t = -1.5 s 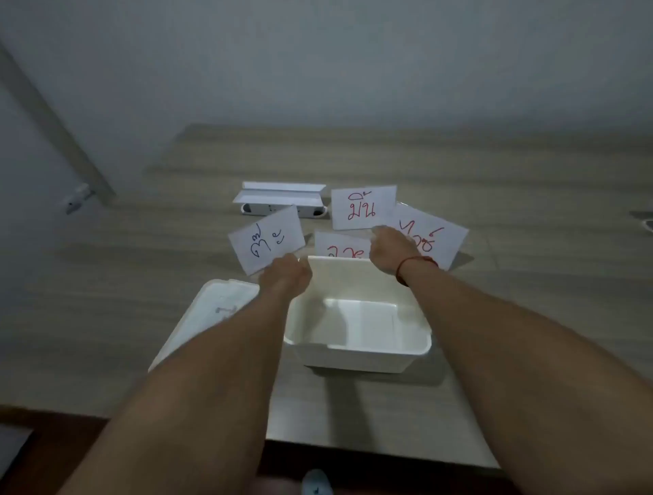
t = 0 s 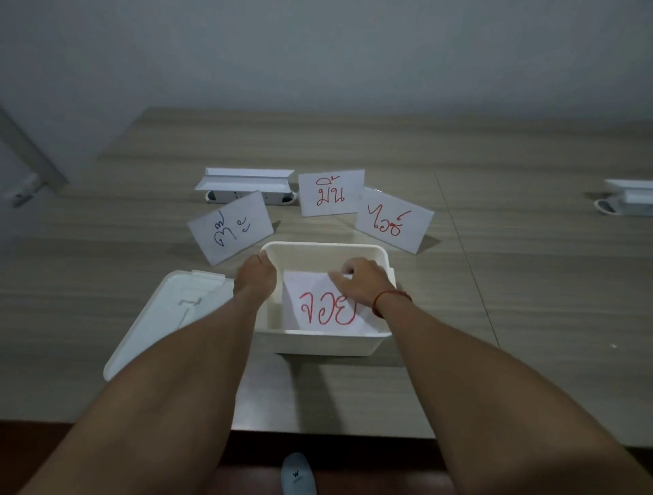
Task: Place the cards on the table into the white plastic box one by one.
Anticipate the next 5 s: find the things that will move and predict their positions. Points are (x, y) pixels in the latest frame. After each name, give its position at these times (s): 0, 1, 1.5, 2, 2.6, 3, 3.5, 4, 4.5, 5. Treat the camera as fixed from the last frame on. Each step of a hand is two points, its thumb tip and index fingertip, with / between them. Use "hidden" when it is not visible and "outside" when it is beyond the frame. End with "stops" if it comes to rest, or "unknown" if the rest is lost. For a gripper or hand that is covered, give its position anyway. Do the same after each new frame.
white card with red Thai writing จอย: (326, 306) (336, 269) stops
white card with dark Thai writing ต๊ะ: (232, 228) (234, 218) (250, 206) (304, 234) (331, 315) hidden hidden hidden hidden hidden
white card with red Thai writing ไอซ์: (394, 220) (394, 220) (394, 220) (394, 220) (394, 220) (394, 220) (401, 212) (389, 221) (351, 194) (339, 257)
white plastic box: (324, 301) (319, 289) (321, 288) (328, 305) (327, 301) (333, 299) (333, 237) (334, 239) (339, 245) (337, 245)
left hand: (260, 251)/(261, 267) (237, 213)/(225, 210) (239, 200)/(239, 197) (306, 201)/(295, 206) (326, 280)/(313, 302) (272, 267)/(260, 261) (276, 225)/(272, 220) (275, 215)/(271, 223) (280, 218)/(280, 227) (279, 218)/(281, 229)
right hand: (328, 272)/(340, 284) (318, 267)/(329, 248) (327, 258)/(335, 247) (382, 253)/(375, 254) (392, 255)/(379, 252) (389, 252)/(378, 246) (384, 194)/(380, 193) (407, 208)/(404, 205) (372, 149)/(374, 163) (331, 242)/(351, 253)

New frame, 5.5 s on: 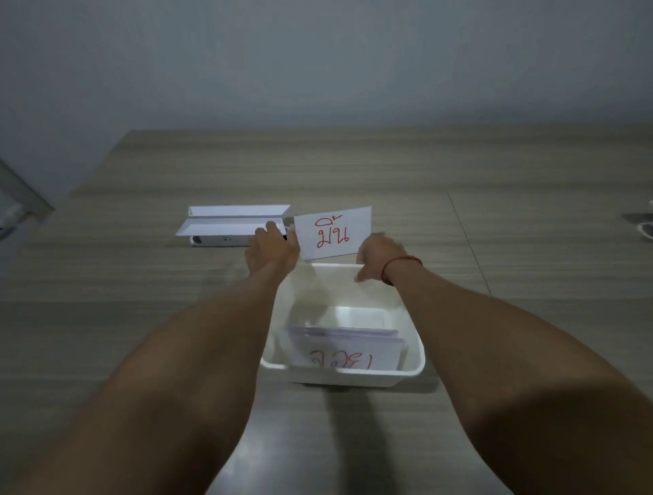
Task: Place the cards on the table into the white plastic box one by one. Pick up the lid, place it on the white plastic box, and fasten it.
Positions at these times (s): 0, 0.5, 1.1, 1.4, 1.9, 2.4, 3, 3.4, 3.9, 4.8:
white card with red Thai writing มิ้น: (333, 233) (333, 230) (333, 220) (341, 278) (355, 343) hidden hidden hidden hidden hidden
white plastic lid with handle: (143, 397) (143, 397) (143, 397) (143, 397) (143, 397) (143, 397) (143, 397) (143, 397) (169, 424) (260, 194)
left hand: (289, 225)/(272, 229) (321, 225)/(318, 217) (312, 191)/(299, 198) (328, 246)/(315, 250) (334, 290)/(319, 316) (274, 289)/(275, 278) (224, 288)/(208, 293) (70, 425)/(64, 439) (82, 471)/outside (121, 214)/(137, 219)
right hand: (357, 281)/(361, 268) (368, 289)/(369, 277) (393, 266)/(383, 264) (408, 265)/(400, 260) (409, 277)/(405, 265) (409, 266)/(402, 257) (316, 241)/(330, 237) (156, 333)/(180, 310) (164, 369)/(200, 346) (364, 194)/(357, 185)

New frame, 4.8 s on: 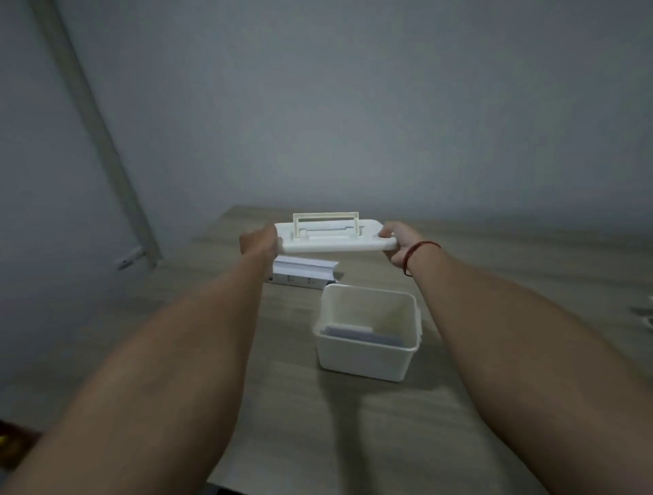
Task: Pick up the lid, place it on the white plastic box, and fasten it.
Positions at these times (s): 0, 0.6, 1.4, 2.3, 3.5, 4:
white plastic box: (367, 332) (367, 332) (362, 346) (362, 349) (361, 345) (358, 329)
white plastic lid with handle: (329, 235) (365, 297) (364, 309) (364, 311) (363, 309) (360, 295)
left hand: (275, 230)/(280, 232) (318, 293)/(312, 300) (323, 304)/(317, 310) (320, 303)/(318, 310) (342, 310)/(312, 302) (345, 298)/(312, 287)
right hand: (382, 239)/(379, 234) (416, 299)/(428, 304) (413, 315)/(421, 317) (398, 316)/(409, 336) (392, 317)/(425, 317) (386, 298)/(414, 300)

